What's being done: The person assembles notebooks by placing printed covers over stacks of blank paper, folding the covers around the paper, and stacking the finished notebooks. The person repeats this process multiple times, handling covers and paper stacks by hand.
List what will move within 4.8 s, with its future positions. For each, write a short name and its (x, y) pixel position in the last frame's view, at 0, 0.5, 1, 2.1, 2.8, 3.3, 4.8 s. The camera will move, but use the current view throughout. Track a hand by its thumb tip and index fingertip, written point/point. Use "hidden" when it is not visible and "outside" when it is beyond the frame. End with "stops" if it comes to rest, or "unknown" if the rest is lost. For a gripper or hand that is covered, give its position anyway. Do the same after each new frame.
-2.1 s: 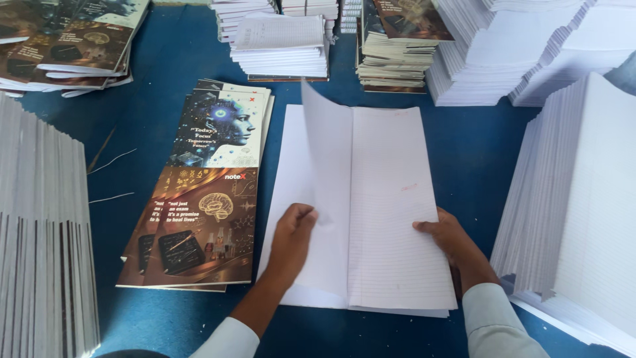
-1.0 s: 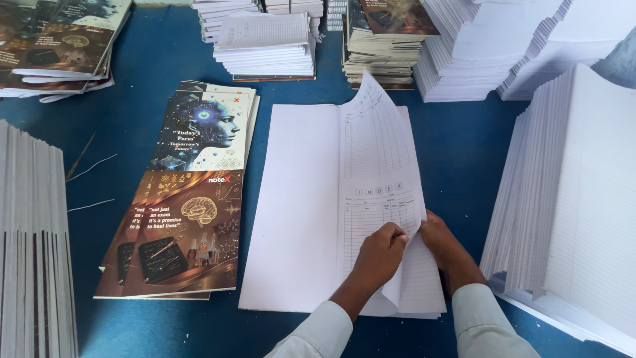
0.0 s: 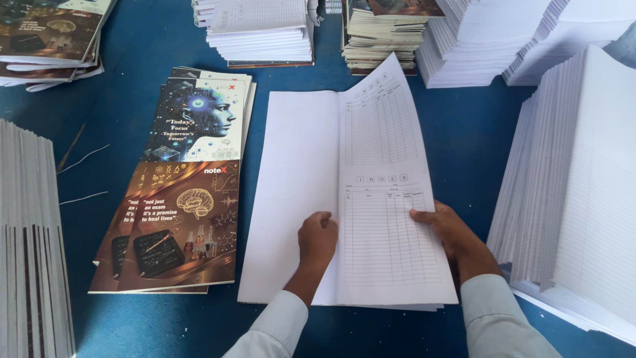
white index sheet: (386, 184) (379, 187) (375, 188) (374, 192) (360, 171) (336, 165) (354, 200)
left hand: (334, 220)/(328, 214) (341, 224)/(343, 224) (348, 228)/(348, 226) (341, 224)/(345, 225) (309, 167)/(318, 169) (290, 165)/(297, 162) (263, 54)/(245, 28)
right hand: (412, 210)/(411, 205) (403, 212)/(403, 208) (396, 208)/(405, 213) (399, 211)/(403, 209) (392, 196)/(390, 187) (376, 198)/(371, 187) (392, 206)/(392, 202)

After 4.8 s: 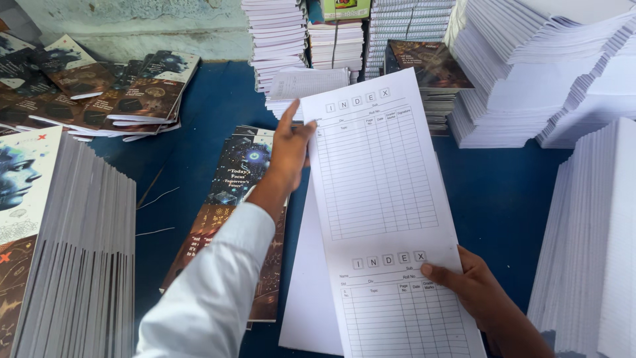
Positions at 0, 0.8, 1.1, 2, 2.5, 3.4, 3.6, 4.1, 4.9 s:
white index sheet: (388, 254) (390, 251) (390, 252) (399, 257) (398, 261) (403, 257) (403, 257) (410, 250) (414, 251)
printed noteX notebook cover: (237, 204) (237, 204) (237, 204) (237, 204) (237, 204) (244, 222) (244, 223) (268, 224) (349, 243)
left hand: (313, 126)/(299, 104) (329, 153)/(328, 146) (349, 225)/(349, 218) (365, 298)/(363, 291) (366, 300)/(364, 295) (290, 271)/(264, 251) (276, 270)/(265, 258) (301, 248)/(293, 241) (368, 274)/(362, 266)
right hand: (424, 263)/(424, 258) (423, 263)/(422, 256) (416, 262)/(417, 259) (419, 264)/(422, 264) (418, 280)/(423, 283) (427, 269)/(429, 259) (429, 267)/(429, 258) stops

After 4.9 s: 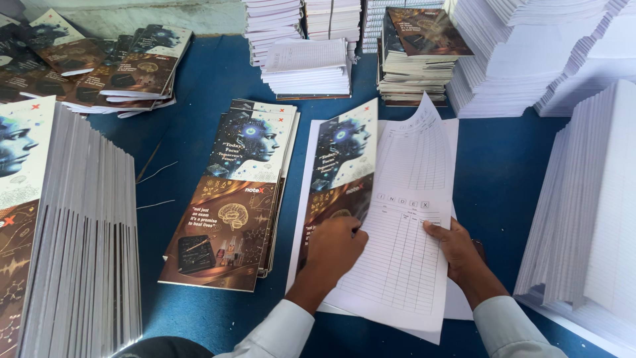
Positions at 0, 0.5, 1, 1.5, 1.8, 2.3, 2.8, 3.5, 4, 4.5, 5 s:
white index sheet: (409, 214) (425, 214) (418, 208) (429, 178) (435, 184) hidden hidden hidden hidden hidden hidden
printed noteX notebook cover: (340, 191) (366, 204) (355, 197) (364, 180) (376, 185) (374, 189) (373, 186) (374, 184) (374, 185) (371, 202) (372, 214)
left hand: (363, 233)/(359, 227) (395, 261)/(387, 255) (335, 228)/(309, 217) (325, 213)/(329, 202) (330, 216)/(337, 201) (324, 203)/(333, 201) (322, 202)/(331, 201) (327, 202)/(339, 200) (335, 205)/(340, 203) (344, 224)/(342, 215) (346, 234)/(345, 229)
right hand: (426, 224)/(428, 218) (421, 229)/(421, 223) (414, 226)/(412, 221) (421, 220)/(415, 210) (421, 220)/(414, 211) (418, 225)/(410, 209) (416, 228)/(410, 208) (415, 229)/(408, 213) (414, 232)/(407, 221) (411, 236)/(403, 228) (420, 216)/(412, 232)

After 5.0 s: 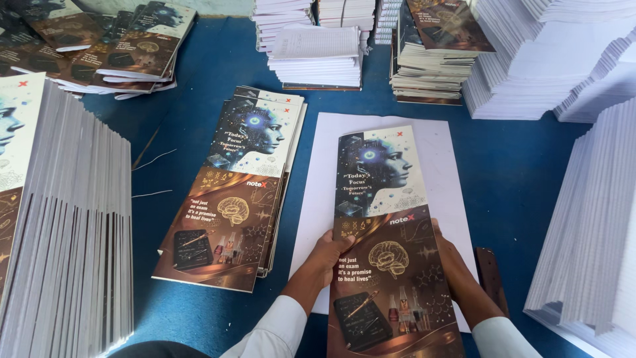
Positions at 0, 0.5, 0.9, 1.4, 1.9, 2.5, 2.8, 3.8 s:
printed noteX notebook cover: (384, 219) (382, 221) (385, 203) (390, 193) (313, 170) (8, 138) outside outside
left hand: (353, 237)/(351, 231) (350, 235)/(349, 226) (354, 222)/(353, 212) (358, 236)/(352, 208) (257, 219)/(256, 184) outside outside outside
right hand: (432, 222)/(421, 237) (413, 245)/(415, 239) (421, 230)/(423, 213) (423, 223)/(419, 211) (418, 221)/(411, 220) (397, 231)/(408, 234) (390, 240)/(405, 237) (389, 253)/(407, 245)

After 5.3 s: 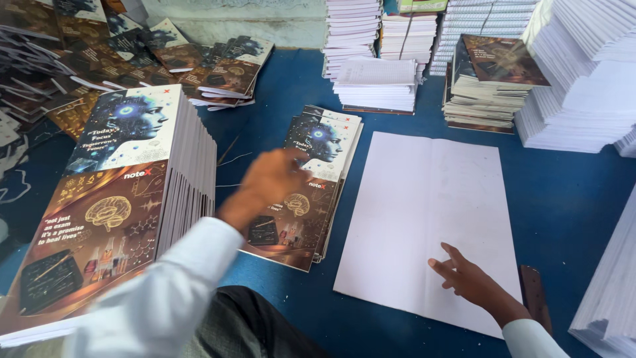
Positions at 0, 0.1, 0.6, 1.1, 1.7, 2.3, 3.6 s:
left hand: (309, 176)/(305, 157) (333, 186)/(328, 173) (346, 251)/(343, 243) (345, 255)/(341, 252) (347, 254)/(344, 250) (359, 249)/(354, 255) (360, 260)/(354, 247)
right hand: (430, 259)/(444, 246) (429, 260)/(444, 247) (429, 267)/(443, 249) (428, 268)/(444, 248) (428, 268)/(444, 248) (428, 270)/(442, 250) outside

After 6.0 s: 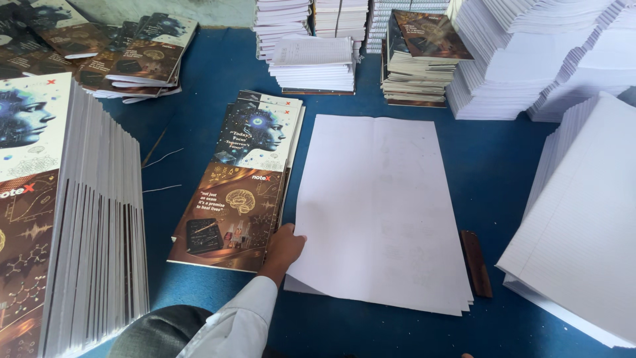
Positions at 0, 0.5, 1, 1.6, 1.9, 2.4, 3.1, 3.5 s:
white index sheet: (376, 204) (377, 205) (354, 203) (354, 200) (355, 199) (356, 193) (368, 186) (389, 196)
folded bundle of ruled paper: hidden (536, 196) (414, 204) (408, 202) (407, 204) (407, 204) (410, 205) (425, 207)
left hand: (302, 237)/(294, 229) (299, 237)/(297, 221) (298, 236)/(294, 220) (296, 240)/(290, 229) (294, 241)/(288, 229) (306, 220)/(308, 220) (372, 220)/(374, 217) (404, 236)/(404, 229)

